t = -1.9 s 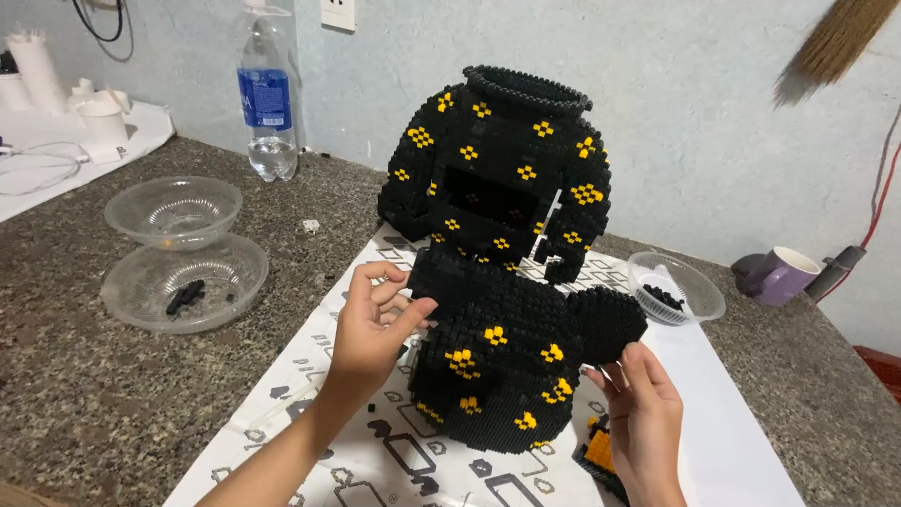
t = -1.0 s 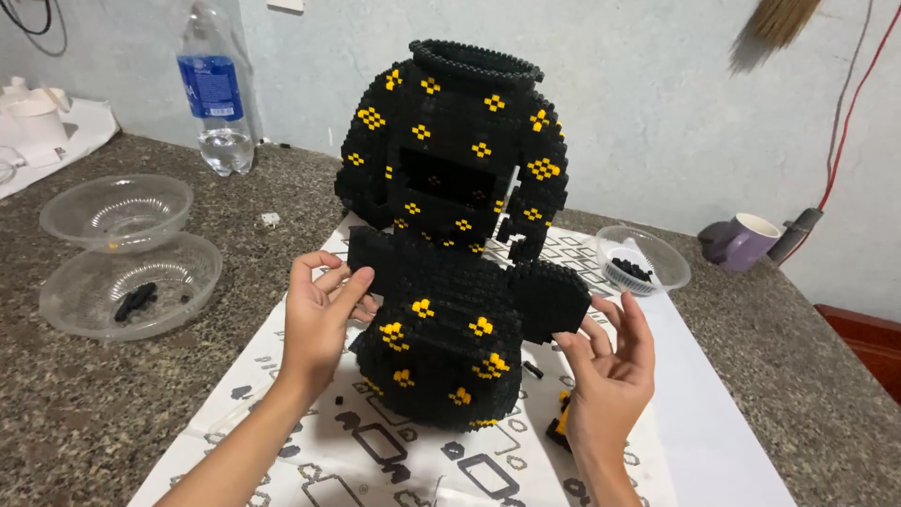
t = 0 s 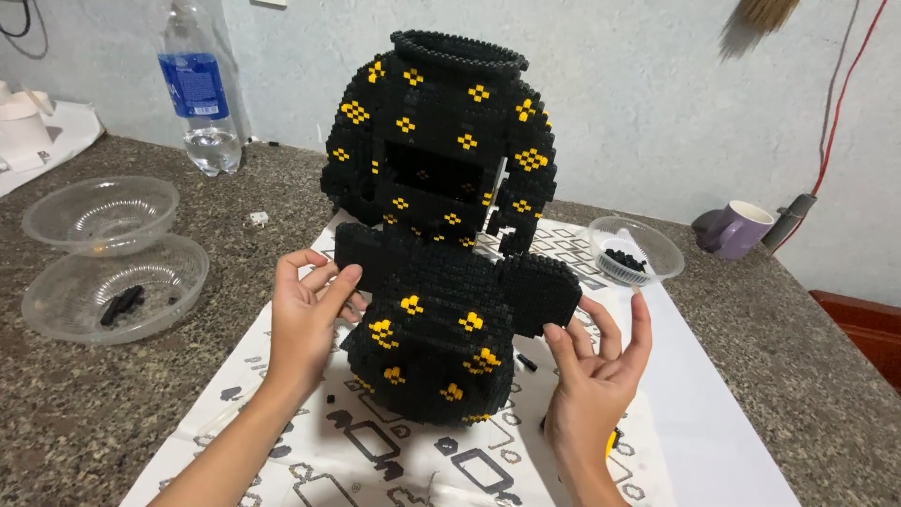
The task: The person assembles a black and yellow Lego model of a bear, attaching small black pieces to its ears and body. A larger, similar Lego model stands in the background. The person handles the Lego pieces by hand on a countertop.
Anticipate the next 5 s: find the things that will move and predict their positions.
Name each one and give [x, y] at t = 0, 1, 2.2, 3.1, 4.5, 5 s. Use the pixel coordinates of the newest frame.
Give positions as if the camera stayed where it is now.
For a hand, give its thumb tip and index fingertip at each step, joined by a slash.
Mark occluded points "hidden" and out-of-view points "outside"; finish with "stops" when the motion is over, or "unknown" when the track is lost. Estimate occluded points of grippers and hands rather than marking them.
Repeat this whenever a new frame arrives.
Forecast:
black and yellow Lego bear head: [434, 330] [436, 330] [438, 331] [440, 335] [444, 342] [444, 346]
left hand: [353, 269]/[323, 266] [354, 270]/[323, 267] [356, 272]/[330, 258] [364, 284]/[345, 232] [364, 294]/[350, 258] [365, 302]/[347, 263]
right hand: [553, 330]/[639, 298] [555, 327]/[632, 304] [556, 327]/[611, 312] [563, 320]/[608, 303] [561, 332]/[598, 308] [539, 335]/[544, 354]

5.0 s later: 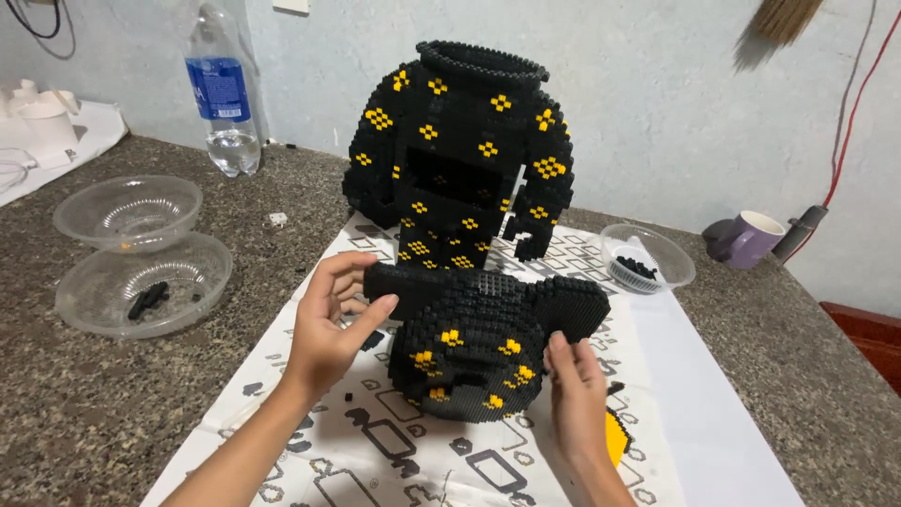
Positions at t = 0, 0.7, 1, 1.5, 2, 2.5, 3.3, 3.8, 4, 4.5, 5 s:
black and yellow Lego bear head: [470, 345] [483, 355] [480, 357] [472, 357] [480, 357] [474, 366] [477, 356] stops
small black Lego brick cluster: [373, 339] [365, 341] [362, 342] [353, 340] [353, 331] [357, 339] [426, 395] [509, 406] [525, 401] [524, 393] [531, 390]
left hand: [390, 302]/[372, 264] [396, 338]/[409, 288] [369, 356]/[384, 335] [355, 359]/[357, 316] [354, 345]/[362, 318] [358, 353]/[363, 326] [451, 419]/[419, 375] [538, 428]/[484, 428] [518, 401]/[508, 436] [508, 387]/[519, 386] [524, 382]/[533, 381]
right hand: [555, 338]/[560, 357] [583, 333]/[568, 342] [577, 338]/[558, 333] [570, 343]/[563, 334] [585, 340]/[569, 328] [579, 341]/[558, 325] [597, 364]/[591, 318] [532, 412]/[519, 391] [540, 402]/[526, 383] [528, 412]/[526, 383] [532, 406]/[532, 374]

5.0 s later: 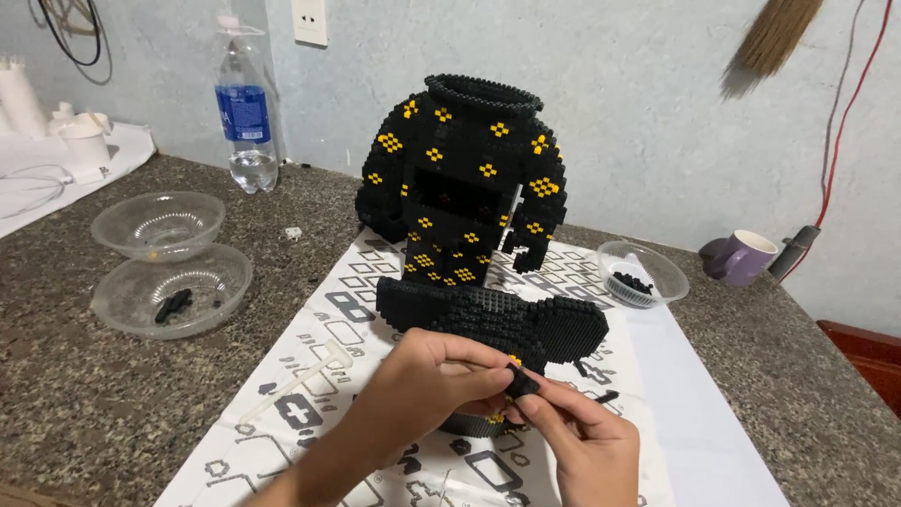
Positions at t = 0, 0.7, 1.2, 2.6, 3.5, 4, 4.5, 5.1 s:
black and yellow Lego bear head: [476, 341] [476, 341] [476, 341] [462, 361] stops
small black Lego brick cluster: [520, 382] [624, 367] hidden hidden hidden hidden hidden hidden
left hand: [513, 374]/[521, 375] [397, 282]/[417, 258] [376, 281]/[397, 257] [372, 312]/[376, 304] [374, 307]/[374, 308] [378, 322]/[366, 318] [383, 335]/[381, 316] [400, 344]/[408, 307]
right hand: [523, 401]/[524, 373] [624, 386]/[639, 352] [555, 373]/[555, 378] [530, 386]/[557, 382] [526, 389]/[570, 391] [521, 390]/[525, 356] [493, 405]/[510, 350] [498, 400]/[540, 354]

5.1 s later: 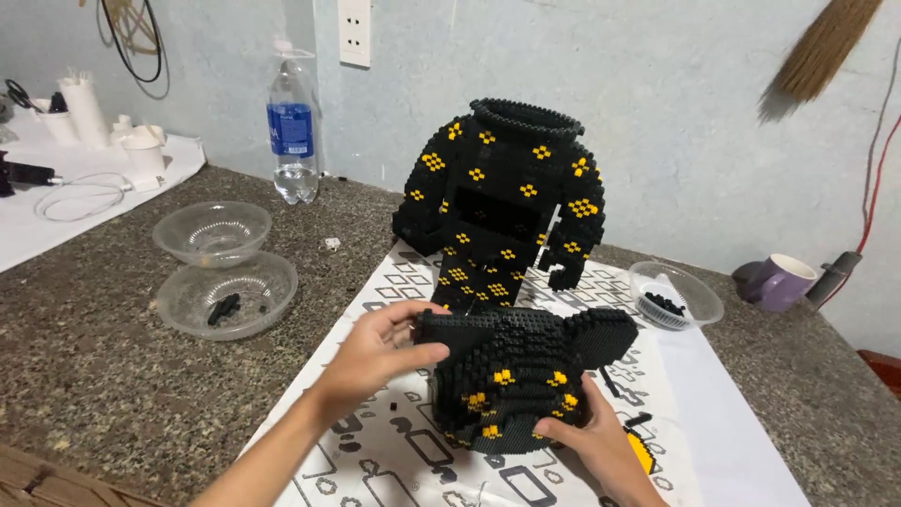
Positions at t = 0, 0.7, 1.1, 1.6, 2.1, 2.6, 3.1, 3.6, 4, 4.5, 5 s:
black and yellow Lego bear head: [510, 377] [484, 376] [481, 376] [491, 381] [492, 378] [496, 378] [476, 366] [483, 364] stops
small black Lego brick cluster: hidden hidden hidden [578, 401] [578, 401] [578, 401] [579, 400] [598, 403] [600, 401] hidden hidden
left hand: [448, 354]/[454, 319] [442, 366]/[437, 346] [416, 341]/[421, 324] [424, 316]/[430, 296] [428, 309]/[413, 283] [434, 320]/[421, 291] [413, 301]/[398, 275] [441, 330]/[432, 305] [588, 459]/[591, 448] [631, 394]/[620, 378] [614, 423]/[603, 438]
right hand: [536, 413]/[575, 370] [525, 405]/[544, 361] [536, 410]/[567, 363] [593, 378]/[591, 351] [597, 382]/[623, 352] [603, 377]/[617, 344] [573, 409]/[570, 400] [582, 396]/[583, 369] [599, 391]/[614, 350] [629, 403]/[678, 357] [641, 389]/[707, 349]

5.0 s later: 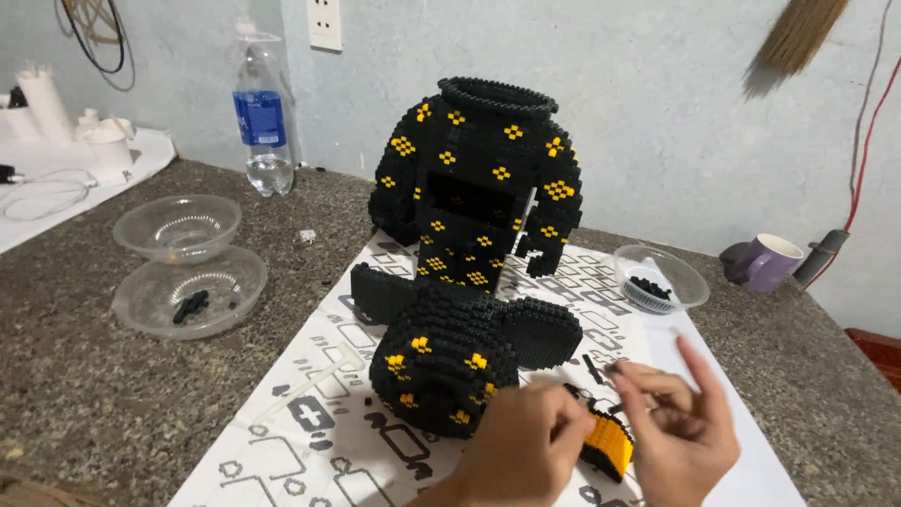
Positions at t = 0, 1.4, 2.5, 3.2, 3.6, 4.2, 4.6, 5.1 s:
black and yellow Lego bear head: [446, 359] [476, 387] [466, 383] [460, 383] stops
left hand: [586, 419]/[575, 434] [366, 308]/[387, 289] [371, 335]/[378, 327] [359, 304]/[379, 279] [361, 298]/[381, 292] [368, 314]/[367, 285] [373, 324]/[372, 282] [372, 329]/[366, 289]
right hand: [616, 381]/[684, 338] [585, 362]/[599, 345] [581, 363]/[587, 344] [568, 382]/[580, 362] [565, 388]/[586, 376] [569, 380]/[573, 363] stops

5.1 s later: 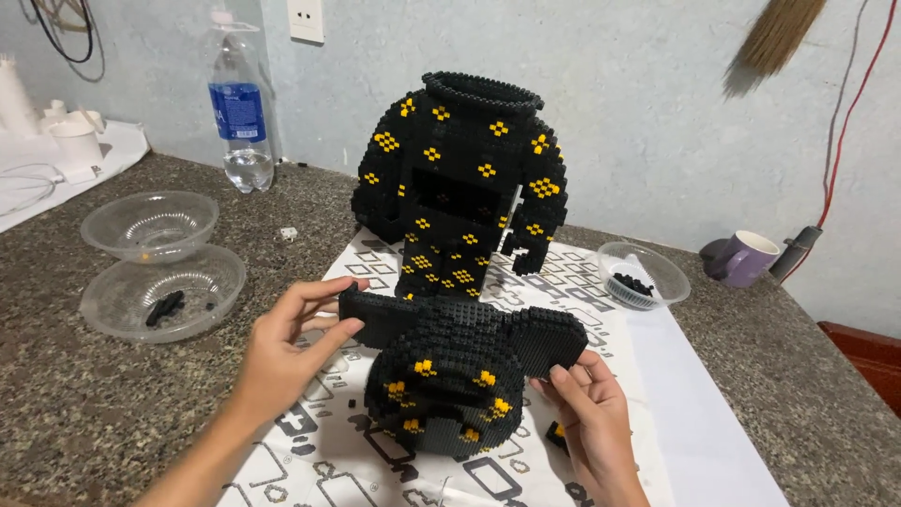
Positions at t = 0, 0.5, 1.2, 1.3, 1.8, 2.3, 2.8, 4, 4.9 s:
left hand: [356, 329]/[350, 288] [355, 327]/[356, 281] [369, 343]/[351, 275] [368, 345]/[349, 286] [372, 352]/[371, 318] [369, 340]/[337, 293] [349, 330]/[354, 313] [343, 391]/[363, 363] [358, 353]/[349, 367]
right hand: [558, 372]/[563, 357] [559, 372]/[572, 358] [560, 370]/[575, 359] [559, 369]/[573, 358] [555, 367]/[571, 354] [550, 360]/[558, 343] [557, 363]/[558, 344] [558, 360]/[560, 347] [524, 397]/[519, 377]

